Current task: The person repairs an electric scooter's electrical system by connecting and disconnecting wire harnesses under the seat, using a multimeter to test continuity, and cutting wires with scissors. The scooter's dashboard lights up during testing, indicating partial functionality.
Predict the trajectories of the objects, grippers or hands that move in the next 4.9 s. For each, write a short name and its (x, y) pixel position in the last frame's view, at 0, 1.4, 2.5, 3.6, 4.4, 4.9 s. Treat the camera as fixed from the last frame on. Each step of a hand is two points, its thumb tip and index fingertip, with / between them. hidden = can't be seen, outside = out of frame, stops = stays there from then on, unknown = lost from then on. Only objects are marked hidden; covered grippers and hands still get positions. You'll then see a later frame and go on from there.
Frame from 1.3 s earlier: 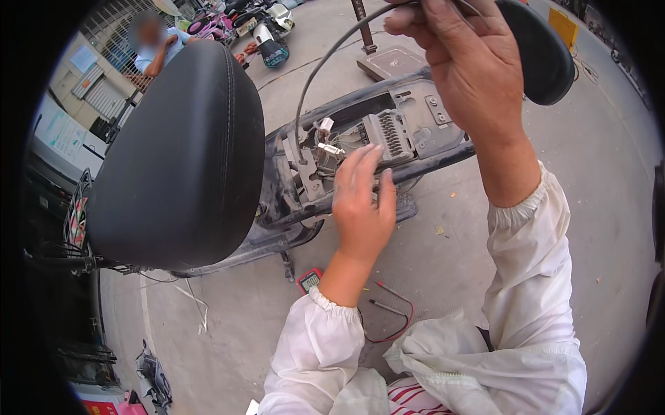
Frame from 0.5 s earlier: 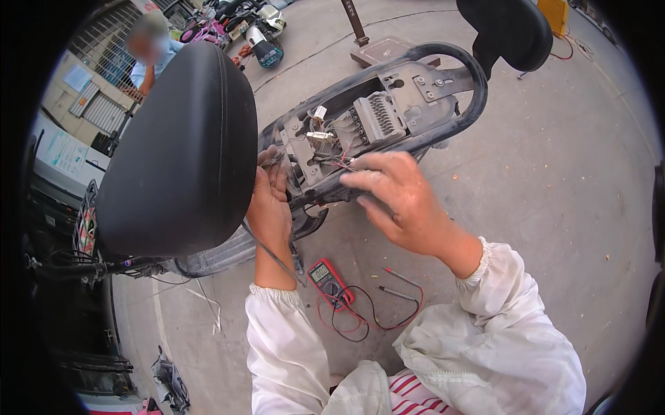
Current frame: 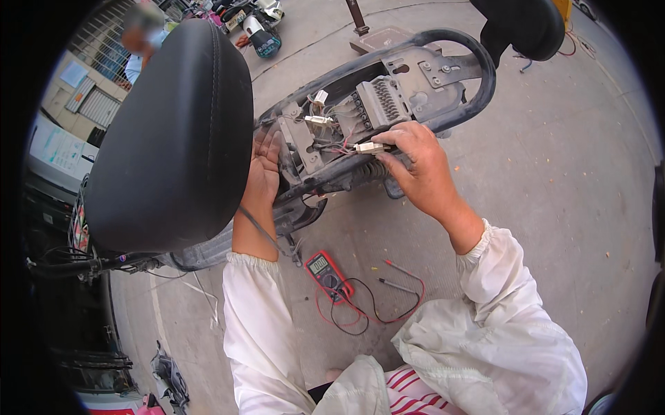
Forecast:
long gray cable: (258, 225) (275, 193) (274, 205) (268, 224) (292, 216) (291, 241)
left hand: (243, 131)/(254, 122) (243, 134)/(253, 123) (259, 141)/(266, 127) (271, 143)/(267, 137) (257, 145)/(268, 144) (261, 187)/(270, 181)
right hand: (385, 155)/(383, 139) (344, 221)/(327, 217) (349, 215)/(345, 219) (351, 258)/(347, 256) (347, 235)/(350, 223) (358, 213)/(341, 200)

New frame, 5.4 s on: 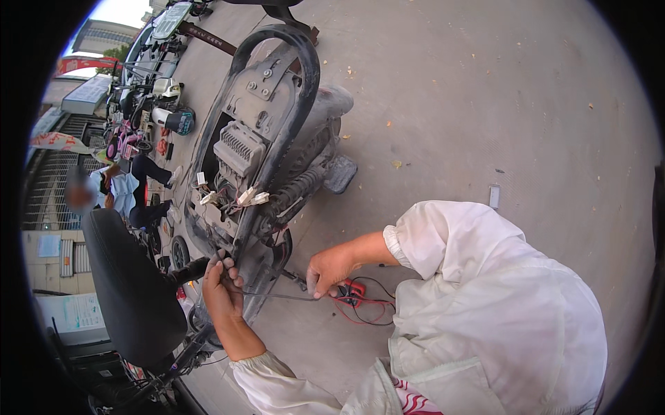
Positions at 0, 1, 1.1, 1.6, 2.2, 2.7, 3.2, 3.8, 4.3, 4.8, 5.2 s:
long gray cable: (262, 295) (243, 279) (242, 281) (250, 264) (261, 274) (254, 272) (254, 275) (252, 257) (274, 225) (250, 240) (246, 248)
white connector with gray wires: (209, 197) (209, 197) (209, 197) (209, 197) (209, 197) (202, 188) (200, 190) (200, 208) (201, 211) (192, 202) (195, 198)
left hand: (214, 258)/(220, 249) (194, 225)/(190, 222) (192, 224)/(190, 220) (190, 200)/(196, 194) (206, 204)/(198, 191) (199, 198)/(201, 197) (198, 202)/(197, 200) (202, 216)/(198, 210) (203, 209)/(203, 203) (205, 205)/(207, 194) (202, 211)/(205, 194)
right hand: (317, 298)/(314, 295) (316, 277)/(312, 277) (318, 278)/(314, 276) (321, 276)/(319, 274) (317, 277)/(316, 274) (320, 274)/(316, 271) (309, 268)/(307, 266) (304, 258)/(308, 264) (286, 218)/(281, 206) (214, 185)/(212, 176) (218, 184)/(213, 170)

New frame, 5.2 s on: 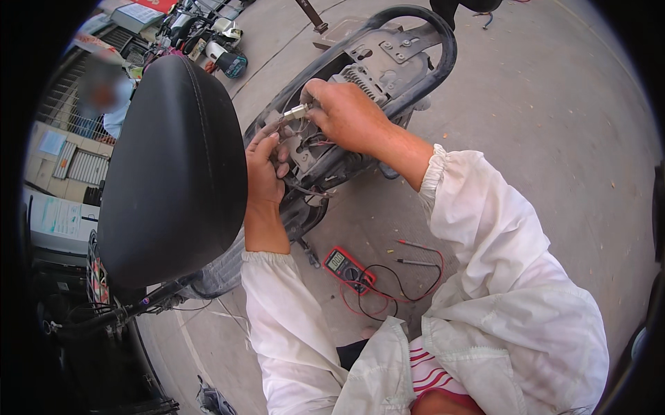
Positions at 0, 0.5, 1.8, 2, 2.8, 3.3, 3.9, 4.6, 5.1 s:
long gray cable: (303, 191) (315, 183) (327, 205) (330, 222) (361, 247) (372, 238) (394, 237) (363, 249) (426, 216)
white connector with gray wires: (295, 112) (300, 120) stops
left hand: (274, 135)/(282, 121) (277, 137)/(287, 128) (285, 164)/(296, 160) (288, 165)/(296, 162) (296, 161)/(303, 162) (299, 162)/(304, 164) (304, 160)/(310, 162) (303, 161)/(309, 158) (276, 168)/(284, 165)
right hand: (312, 113)/(313, 99) (320, 115)/(319, 108) (311, 171)/(310, 177) (311, 173)/(309, 180) (321, 168)/(318, 173) (320, 173)/(327, 175) (324, 169)/(334, 171) (318, 172)/(318, 173) (382, 211)/(384, 194)

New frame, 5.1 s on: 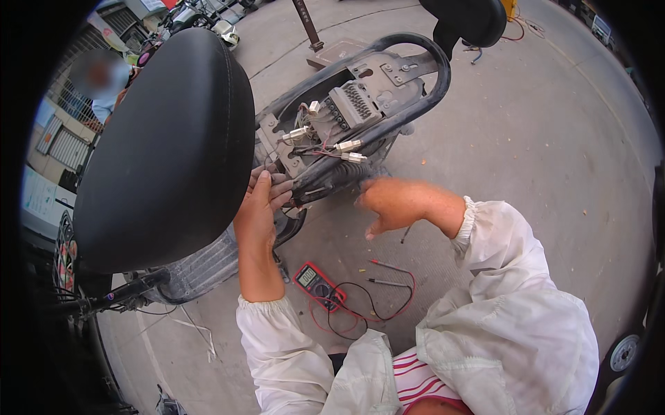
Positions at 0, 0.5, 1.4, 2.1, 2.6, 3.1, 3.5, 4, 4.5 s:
long gray cable: (406, 232) (451, 228) hidden hidden hidden hidden hidden hidden hidden
white connector with red wires: (348, 145) (350, 146) (298, 121) (272, 135) (294, 184) (299, 181) (293, 179) (302, 175) (305, 172)
white connector with red wires: (354, 158) (351, 159) (334, 147) (317, 178) (312, 195) (317, 194) (317, 191) (314, 176) (318, 170)
left hand: (264, 171)/(273, 170) (342, 163)/(345, 137) (292, 122)/(297, 115) (267, 135)/(273, 121) (292, 187)/(296, 173) (304, 189)/(298, 169) (298, 185)/(295, 169) (308, 180)/(302, 164) (303, 175)/(302, 160)
right hand: (365, 225)/(367, 209) (369, 161)/(362, 138) (339, 154)/(332, 141) (328, 187)/(314, 168) (327, 199)/(312, 187) (331, 203)/(316, 183) (327, 201)/(314, 180) (321, 187)/(313, 166) (324, 176)/(315, 160)

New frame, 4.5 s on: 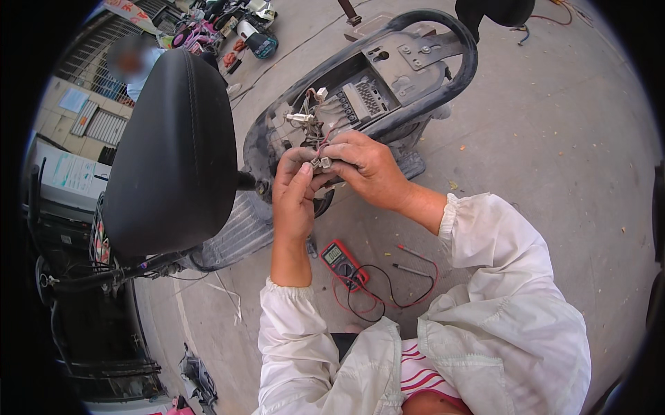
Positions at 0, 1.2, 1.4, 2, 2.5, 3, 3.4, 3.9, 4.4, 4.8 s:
white connector with red wires: (315, 163) (314, 159) (312, 159) (291, 123) (281, 134) (279, 132) (279, 134) (279, 135) (296, 168) (297, 162)
white connector with red wires: (326, 163) (328, 160) (331, 158) (353, 133) (349, 133) (337, 155) (333, 168) stops
left hand: (312, 167)/(312, 151) (309, 163)/(312, 153) (307, 162)/(310, 153) (293, 123)/(302, 121) (274, 124)/(290, 124) (269, 124)/(285, 125) (268, 127)/(282, 128) (269, 131)/(280, 137) (302, 170)/(296, 157) (307, 163)/(287, 131)
right hand: (333, 168)/(323, 152) (334, 168)/(324, 152) (336, 164)/(327, 149) (357, 132)/(359, 131) (356, 126)/(363, 138) (337, 162)/(353, 172) (328, 184)/(348, 178) (328, 186)/(350, 180) (335, 189)/(355, 178) (336, 183)/(356, 174)

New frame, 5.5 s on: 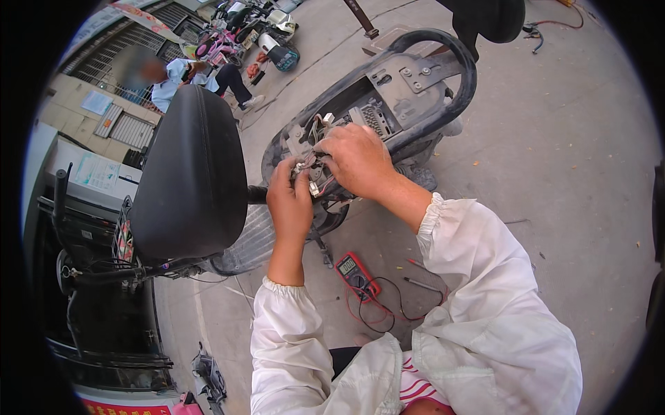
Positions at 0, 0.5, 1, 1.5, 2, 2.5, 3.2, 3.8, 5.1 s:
white connector with gray wires: (300, 166) (300, 168) (302, 173) (298, 175) hidden hidden (288, 156) stops
white connector with red wires: (314, 190) (314, 190) (314, 190) (314, 190) (314, 190) (314, 190) (314, 190) (314, 190) (322, 136)
left hand: (300, 168)/(297, 159) (304, 174)/(301, 165) (305, 180)/(302, 168) (311, 173)/(307, 164) (302, 162)/(299, 162) (300, 166)/(298, 167) (289, 180)/(288, 175) (296, 162)/(300, 161) (292, 166)/(291, 161)
right hand: (332, 157)/(324, 145) (321, 156)/(324, 150) (326, 159)/(327, 154) (325, 162)/(327, 157) (329, 158)/(329, 154) (329, 158)/(330, 152) (326, 151)/(332, 146) (326, 143)/(331, 137) (333, 132)/(326, 127)

